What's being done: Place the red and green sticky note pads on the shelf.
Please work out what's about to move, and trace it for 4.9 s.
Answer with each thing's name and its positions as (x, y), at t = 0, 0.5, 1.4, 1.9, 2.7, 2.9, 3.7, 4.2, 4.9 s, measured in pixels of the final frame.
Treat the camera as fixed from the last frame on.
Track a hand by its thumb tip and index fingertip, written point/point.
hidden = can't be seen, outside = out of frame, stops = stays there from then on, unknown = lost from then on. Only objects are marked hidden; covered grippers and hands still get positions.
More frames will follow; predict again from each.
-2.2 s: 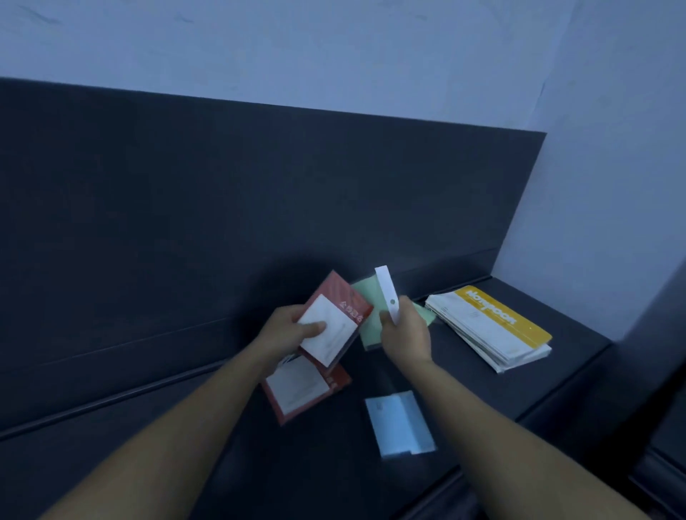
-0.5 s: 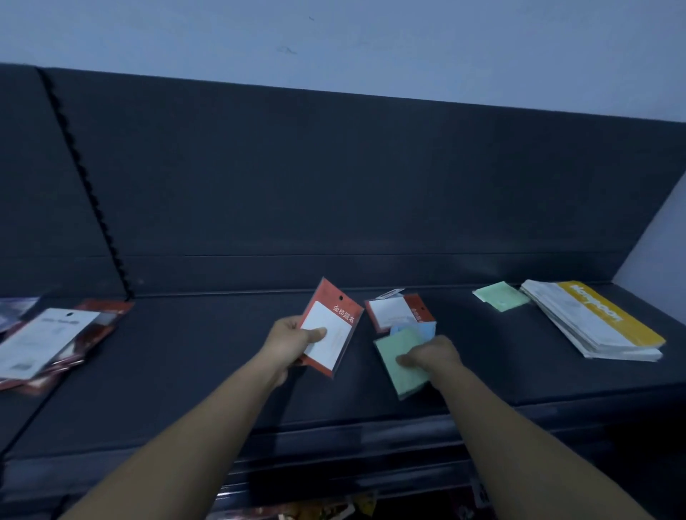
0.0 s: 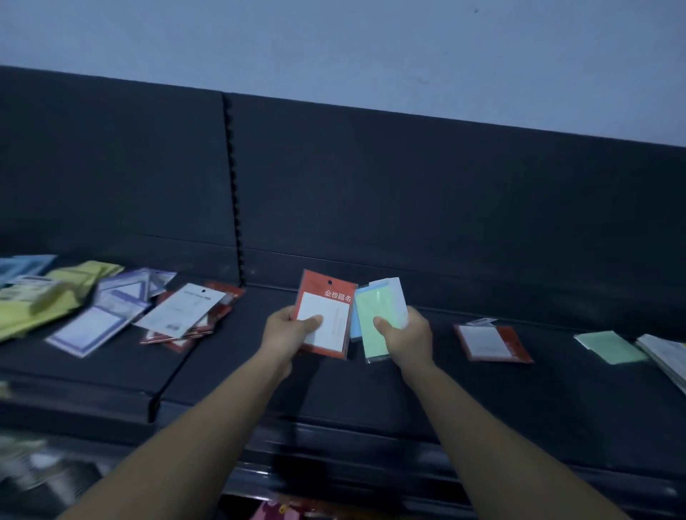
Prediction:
red sticky note pad: (324, 314) (183, 301) (179, 312) stops
large green sticky note pad: (379, 318) (251, 292) (164, 274) (48, 264) outside outside outside outside outside
large blue sticky note pad: (358, 316) (199, 283) (92, 269) outside outside outside stops
left hand: (321, 320)/(318, 314) (160, 302)/(164, 301) (100, 284)/(95, 282) outside outside outside outside outside outside
right hand: (377, 321)/(385, 316) (232, 290)/(239, 289) (141, 264)/(146, 260) (29, 260)/(26, 250) outside outside outside outside outside

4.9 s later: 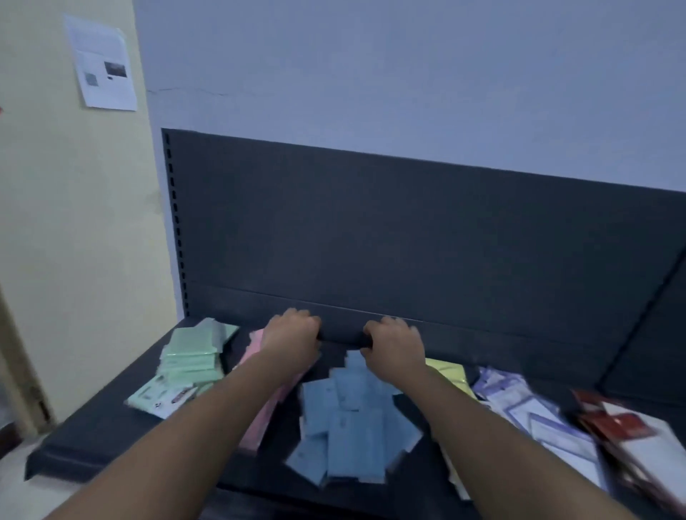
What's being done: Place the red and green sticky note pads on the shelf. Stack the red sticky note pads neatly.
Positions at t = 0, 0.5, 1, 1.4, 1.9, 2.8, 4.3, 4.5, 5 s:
left hand: (318, 335)/(315, 323) (514, 392)/(508, 378) outside outside outside outside outside outside outside
right hand: (362, 342)/(369, 329) (611, 431)/(602, 410) outside outside outside outside outside outside outside

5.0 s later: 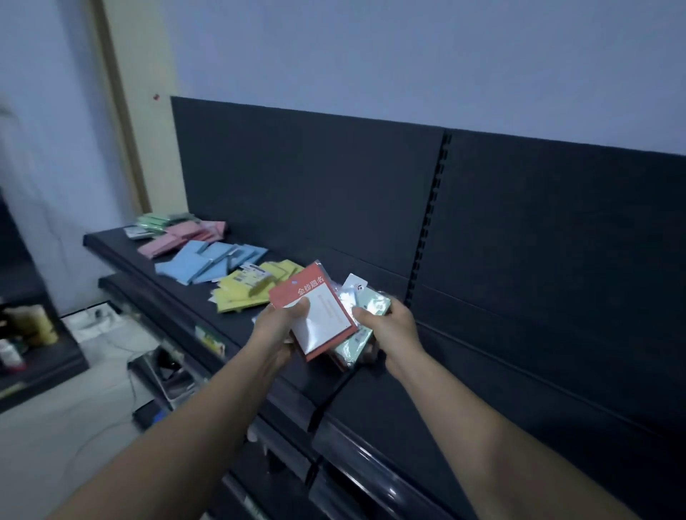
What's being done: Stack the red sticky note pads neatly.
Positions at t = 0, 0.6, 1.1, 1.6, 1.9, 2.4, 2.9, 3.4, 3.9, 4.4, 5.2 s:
red sticky note pad: (314, 311) (162, 269) (123, 242) (123, 224) (129, 214) (138, 208) (166, 211) (186, 229) (221, 235) (303, 277) (357, 330)
small green sticky note pad: (363, 325) (219, 262) (171, 233) (172, 216) (175, 207) (172, 209) (174, 211) (175, 212) (175, 212) (175, 212) hidden
small blue sticky note pad with barcode: (348, 301) (207, 258) (161, 230) (158, 218) (159, 209) (165, 208) (193, 213) (229, 248) stops
left hand: (309, 304)/(308, 299) (157, 262)/(157, 260) (117, 235)/(117, 233) (118, 218)/(117, 218) (124, 207)/(123, 207) (135, 203)/(134, 201) (163, 206)/(165, 205) (179, 218)/(184, 223) (212, 234)/(217, 230) (286, 279)/(290, 264) (346, 336)/(347, 309)
right hand: (354, 312)/(363, 300) (220, 262)/(228, 249) (173, 229)/(173, 224) (173, 222)/(173, 212) (177, 211)/(180, 204) (179, 213)/(171, 211) (198, 213)/(199, 210) (230, 242)/(236, 240) (230, 237)/(229, 235) (312, 276)/(321, 273) (372, 324)/(382, 333)

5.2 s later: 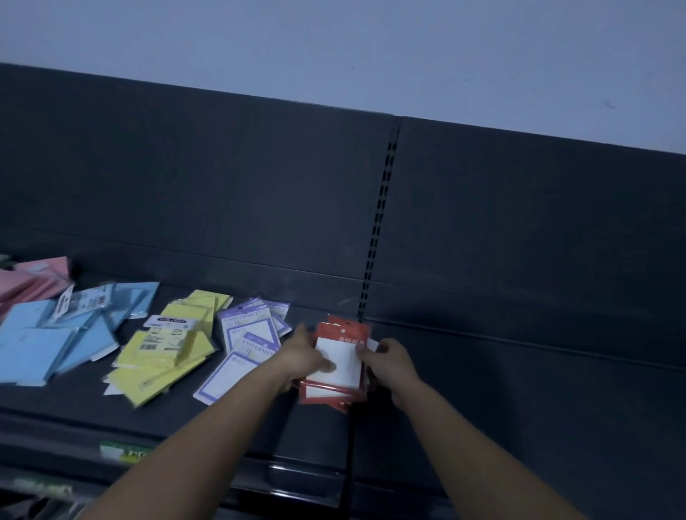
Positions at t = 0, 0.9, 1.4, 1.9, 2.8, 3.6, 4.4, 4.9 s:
red sticky note pad: (330, 390) (330, 390) (330, 390) (330, 390) (372, 351) (370, 309) (356, 308) (353, 300)
red sticky note pad: (339, 356) (391, 380) (401, 385) (384, 333) (348, 301) (339, 301) (356, 286) (354, 271)
left hand: (333, 368)/(317, 336) (382, 380)/(366, 351) (398, 389)/(382, 359) (377, 349)/(377, 327) (335, 309)/(337, 292) (330, 313)/(336, 294) (339, 324)/(342, 299) (333, 307)/(331, 303)
right hand: (357, 345)/(369, 350) (399, 361)/(413, 359) (410, 369)/(428, 355) (398, 343)/(399, 346) (372, 335)/(375, 314) (372, 298)/(379, 294) (371, 315)/(368, 303) (370, 310)/(372, 307)

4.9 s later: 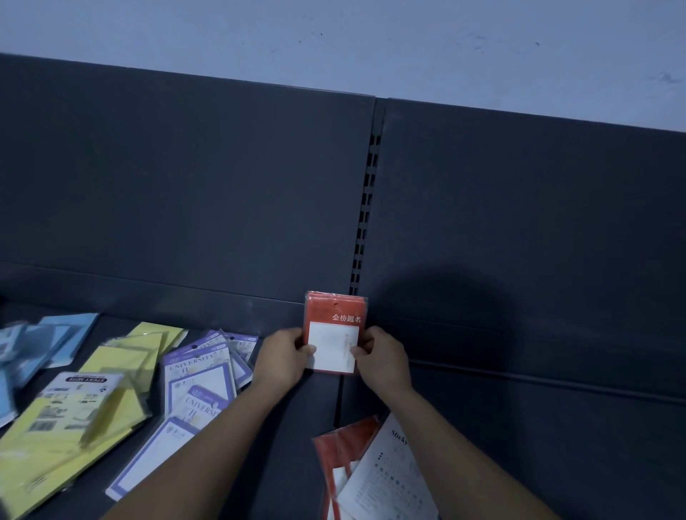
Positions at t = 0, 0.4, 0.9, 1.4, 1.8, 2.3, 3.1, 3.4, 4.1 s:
red sticky note pad with white printed back: (386, 480) (386, 480) (393, 468) (407, 400) (391, 399) (389, 458) (407, 420) (421, 425) (423, 417)
red sticky note pad: (348, 448) (348, 448) (348, 448) (348, 448) (348, 448) outside (384, 454) (393, 451) (400, 439)
red sticky note pad: hidden hidden outside outside outside outside outside (367, 514) (387, 437)
left hand: (309, 342)/(308, 336) (310, 345)/(303, 338) (386, 483)/(365, 444) (400, 453)/(406, 409) (386, 416)/(397, 410) (352, 457)/(337, 418) (361, 398)/(360, 413) (354, 474)/(326, 450) (351, 428)/(340, 420)
right hand: (355, 346)/(358, 342) (355, 344)/(366, 331) (390, 436)/(394, 407) (417, 394)/(412, 380) (399, 417)/(405, 392) (393, 470)/(409, 461) (414, 435)/(412, 410) (426, 433)/(427, 410) (427, 428)/(427, 406)

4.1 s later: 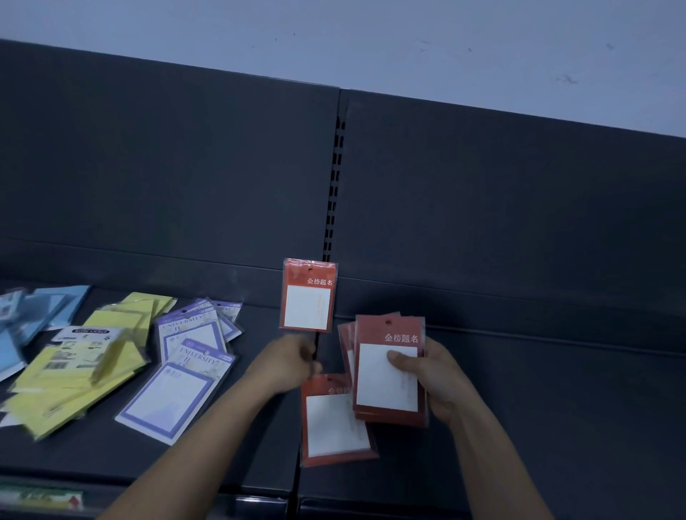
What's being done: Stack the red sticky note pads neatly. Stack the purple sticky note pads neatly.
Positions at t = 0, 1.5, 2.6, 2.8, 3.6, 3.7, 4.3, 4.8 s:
red sticky note pad with white printed back: (388, 366) (337, 344) (309, 309) stops
left hand: (324, 365)/(315, 362) (326, 361)/(328, 324) (294, 335)/(288, 294) (295, 332)/(292, 296) (285, 326)/(279, 304) (279, 324)/(272, 299) (190, 359)/(187, 339) (180, 384)/(165, 361)
right hand: (385, 358)/(386, 343) (343, 367)/(347, 331) (315, 334)/(324, 296) (311, 337)/(323, 301) (318, 330)/(342, 299) (322, 331)/(345, 301) (251, 382)/(262, 341) (182, 346)/(213, 343)

